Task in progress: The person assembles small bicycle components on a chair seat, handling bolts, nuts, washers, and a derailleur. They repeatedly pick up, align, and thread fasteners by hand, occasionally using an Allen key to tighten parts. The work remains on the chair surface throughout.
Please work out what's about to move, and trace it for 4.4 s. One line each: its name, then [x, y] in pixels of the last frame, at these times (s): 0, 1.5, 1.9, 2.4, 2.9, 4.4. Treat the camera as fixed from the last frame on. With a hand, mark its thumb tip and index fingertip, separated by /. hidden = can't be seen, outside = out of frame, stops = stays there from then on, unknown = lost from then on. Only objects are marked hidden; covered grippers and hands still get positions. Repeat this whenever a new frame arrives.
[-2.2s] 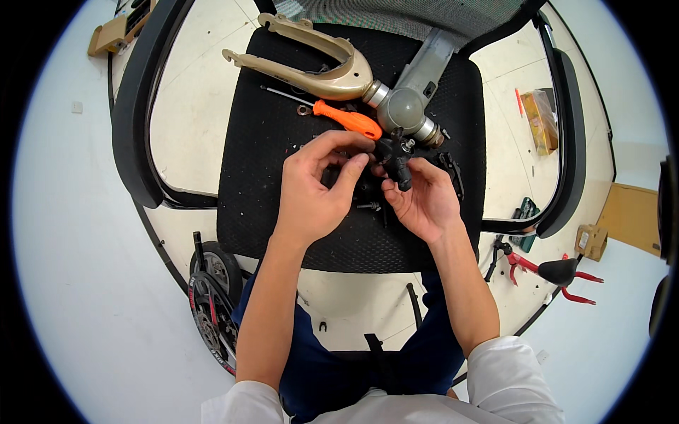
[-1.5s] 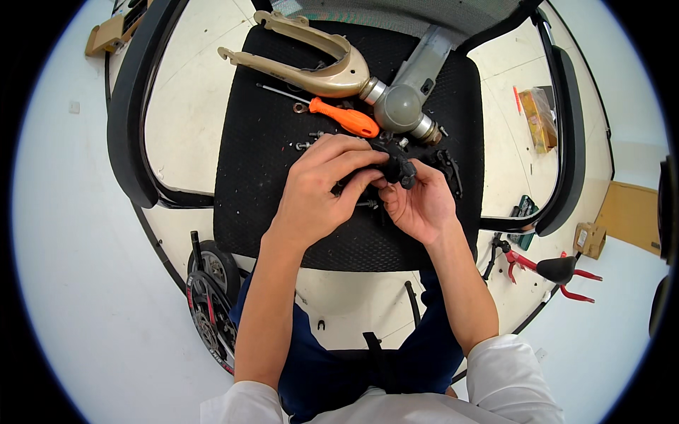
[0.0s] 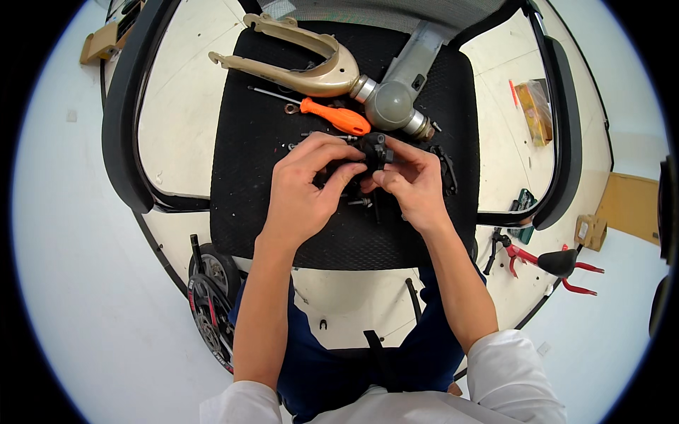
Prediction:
black brake caliper: [373, 152] [267, 132] [287, 116] stops
black brake caliper with bracket: [446, 170] hidden hidden [458, 167] [437, 171] [409, 172]
silver socket bolt: hidden hidden hidden [441, 160] hidden [420, 158]
left hand: [355, 168]/[354, 156] [266, 124]/[266, 122] [202, 132]/[251, 129] [254, 135]/[292, 138] [427, 184]/[417, 161] [406, 193]/[396, 176]
right hand: [373, 177]/[370, 140] [391, 150]/[394, 144] [449, 131]/[449, 127] [451, 174]/[465, 144] [454, 149]/[441, 154] [427, 166]/[430, 157]

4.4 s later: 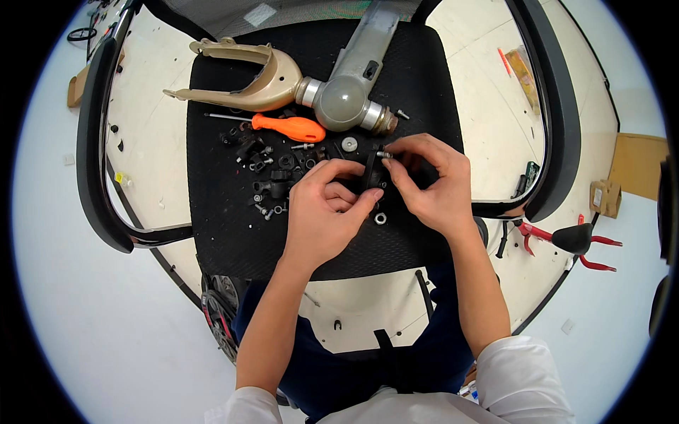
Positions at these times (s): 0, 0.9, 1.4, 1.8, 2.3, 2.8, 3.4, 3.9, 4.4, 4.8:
black brake caliper with bracket: [372, 173] [370, 172] [364, 170] [366, 171] [352, 160] [329, 144] [329, 135] [327, 132] [321, 125] hidden
silver socket bolt: [383, 155] [380, 153] [374, 151] [354, 146] [328, 139] [302, 155] [313, 152] [321, 155] [316, 146] hidden
silver socket bolt: [403, 114] [403, 114] [403, 114] [403, 114] hidden hidden [369, 153] [347, 146] hidden hidden
left hand: [375, 194]/[364, 178] [373, 192]/[361, 173] [367, 188]/[354, 170] [367, 192]/[353, 165] [348, 170]/[342, 146] [334, 158]/[328, 150] [338, 152]/[328, 142] [338, 149]/[326, 137] [335, 140]/[322, 135] [347, 120]/[333, 118]
right hand: [394, 162]/[395, 152] [385, 156]/[394, 168] [381, 157]/[392, 154] [378, 154]/[391, 162] [414, 121]/[416, 117] [399, 139]/[402, 132] [378, 163]/[375, 147] [355, 149]/[359, 147] [352, 141]/[351, 133] [392, 118]/[391, 107]

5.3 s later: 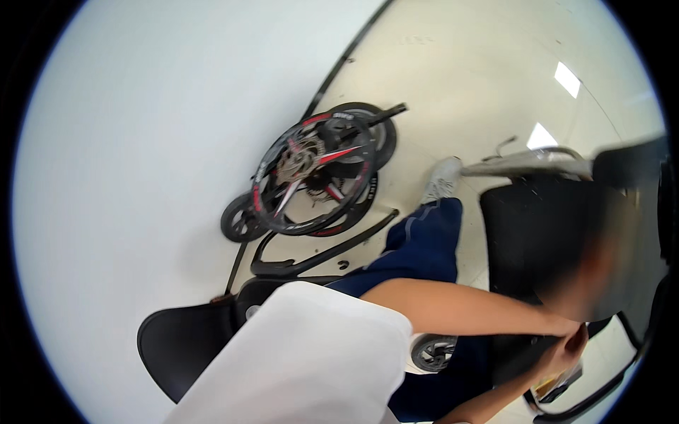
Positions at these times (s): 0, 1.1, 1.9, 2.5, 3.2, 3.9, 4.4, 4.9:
black brake caliper with bracket: hidden [559, 270] [573, 239] [580, 261] [539, 335] [549, 331] [531, 336] [525, 333]
silver socket bolt: hidden hidden hidden hidden [533, 333] [556, 324] [548, 322] [538, 331]
thin black Allen key: hidden hidden hidden hidden hidden [529, 370] [548, 385] [546, 384]
left hand: [579, 316]/[583, 305] [559, 281]/[561, 272] [568, 254]/[570, 241] [578, 271]/[582, 259] [531, 343]/[531, 336] [552, 334]/[542, 330] [548, 334]/[552, 321] [536, 337]/[540, 321]
right hand: [576, 329]/[583, 323] [562, 292]/[557, 297] [559, 273]/[565, 268] [568, 287]/[573, 284] [523, 353]/[522, 357] [529, 350]/[521, 356] [537, 365]/[534, 363] [532, 365]/[533, 361]

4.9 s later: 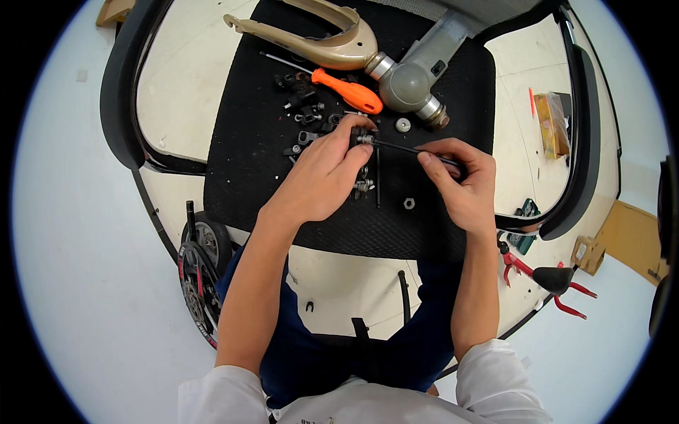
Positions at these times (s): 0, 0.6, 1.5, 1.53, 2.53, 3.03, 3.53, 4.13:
black brake caliper with bracket: [360, 157] [348, 132] [355, 144] [356, 143] [364, 131] [368, 133] stops
silver socket bolt: [365, 139] [340, 99] [366, 121] [367, 122] [373, 106] [375, 106] [377, 105] [373, 98]
silver socket bolt: [362, 185] [351, 153] [348, 163] [349, 163] [375, 154] [378, 152] [382, 152] [382, 147]
thin black Allen key: [412, 151] [407, 128] [407, 128] [407, 128] hidden hidden hidden hidden
thick black Allen key: [378, 173] [394, 149] [422, 108] [423, 107] [433, 109] [433, 100] [440, 100] [431, 92]
left hand: [363, 145]/[366, 131] [327, 110]/[356, 91] [343, 120]/[363, 115] [344, 121]/[363, 116] [372, 118]/[371, 81] [371, 113]/[375, 98] stops
right hand: [421, 158]/[420, 155] [379, 152]/[392, 150] [458, 106]/[447, 98] [457, 105]/[446, 98] [408, 99]/[414, 116] [403, 99]/[400, 97] [407, 97]/[404, 86] [420, 87]/[413, 72]

